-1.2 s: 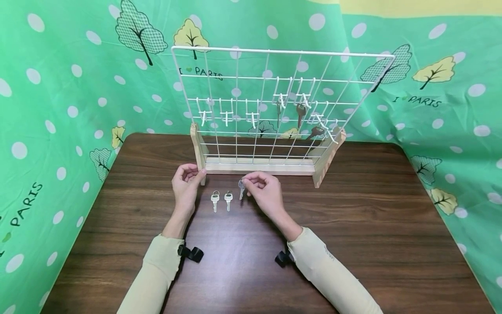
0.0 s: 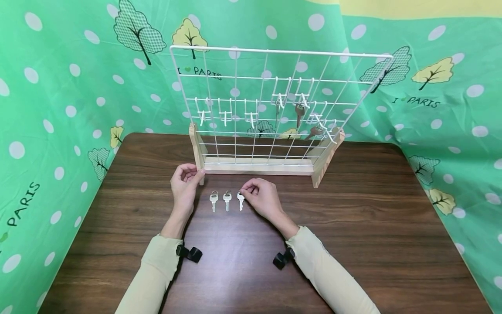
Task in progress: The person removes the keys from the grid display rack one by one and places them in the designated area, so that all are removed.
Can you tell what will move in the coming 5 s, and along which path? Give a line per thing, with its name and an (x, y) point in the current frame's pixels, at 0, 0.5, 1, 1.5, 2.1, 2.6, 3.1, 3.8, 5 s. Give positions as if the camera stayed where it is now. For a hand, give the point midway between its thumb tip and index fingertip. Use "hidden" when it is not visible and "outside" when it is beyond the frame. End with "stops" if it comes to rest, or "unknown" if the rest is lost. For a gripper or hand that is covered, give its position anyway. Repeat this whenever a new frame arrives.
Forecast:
right hand: (249, 192) (250, 192) (252, 194) (250, 199) (250, 196) (251, 193) (252, 184) (265, 164) (276, 128)

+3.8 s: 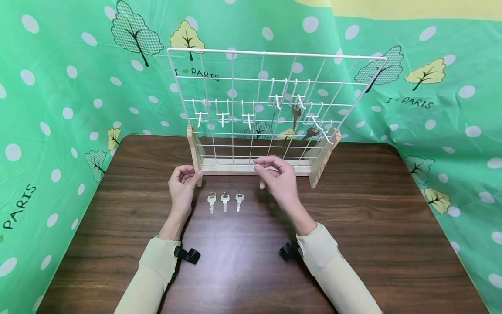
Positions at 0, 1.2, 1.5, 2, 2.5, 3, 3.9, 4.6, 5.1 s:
silver key with ring: (275, 111) (275, 111) (275, 111) (275, 113) (276, 115) (273, 117) (274, 122) (270, 137) (271, 146)
right hand: (263, 164) (273, 129) (277, 122) (279, 117) (277, 117) (279, 115) (284, 118) (281, 132) (284, 142)

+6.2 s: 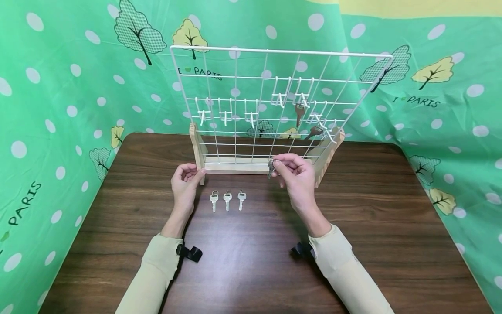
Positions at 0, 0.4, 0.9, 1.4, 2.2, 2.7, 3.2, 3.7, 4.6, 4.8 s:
silver key with ring: (271, 167) (263, 176) (254, 190) (253, 196) (251, 200) stops
right hand: (281, 161) (272, 172) (263, 184) (262, 190) (261, 194) (262, 193) (259, 197) (260, 198) (260, 194) (260, 190)

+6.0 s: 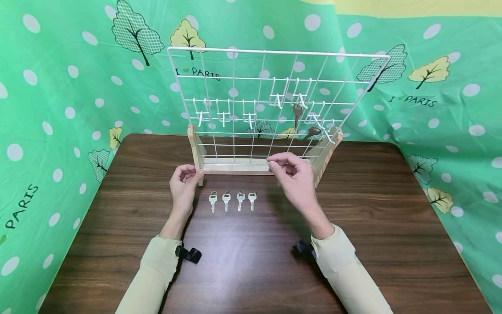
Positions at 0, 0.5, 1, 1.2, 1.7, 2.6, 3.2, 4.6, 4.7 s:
silver key with ring: (297, 113) (297, 113) (297, 113) (297, 113) (297, 112) (296, 116) (300, 118) (292, 157) (289, 161)
right hand: (277, 162) (289, 148) (306, 129) (310, 123) (305, 114) (307, 110) (311, 111) (304, 149) (301, 153)

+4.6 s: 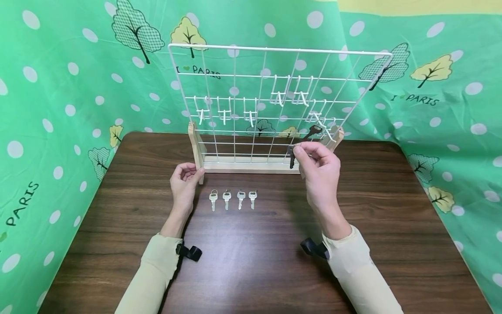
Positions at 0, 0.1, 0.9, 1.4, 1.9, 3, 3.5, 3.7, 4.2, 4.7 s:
silver key with ring: (293, 156) (289, 159) (282, 178) (274, 188) (269, 194) (268, 198) stops
right hand: (305, 148) (302, 152) (295, 173) (285, 182) (281, 189) (279, 193) (278, 193) (278, 192) (278, 191) (282, 184)

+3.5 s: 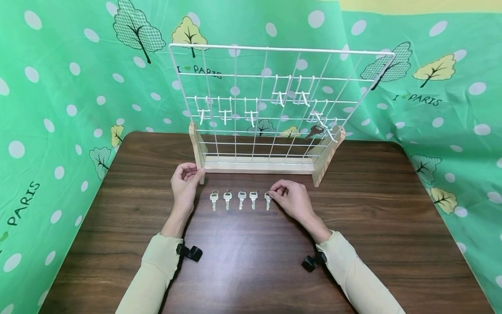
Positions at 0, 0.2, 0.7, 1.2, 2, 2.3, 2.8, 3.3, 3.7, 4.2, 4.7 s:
silver key with ring: (315, 131) (315, 131) (315, 131) (315, 131) (315, 131) (315, 131) (315, 131) (315, 131) (316, 134) (319, 139) (320, 143)
right hand: (278, 193) (279, 192) (279, 192) (283, 185) (309, 157) (321, 147) (330, 131) (321, 133) (322, 134) (328, 135) (330, 136)

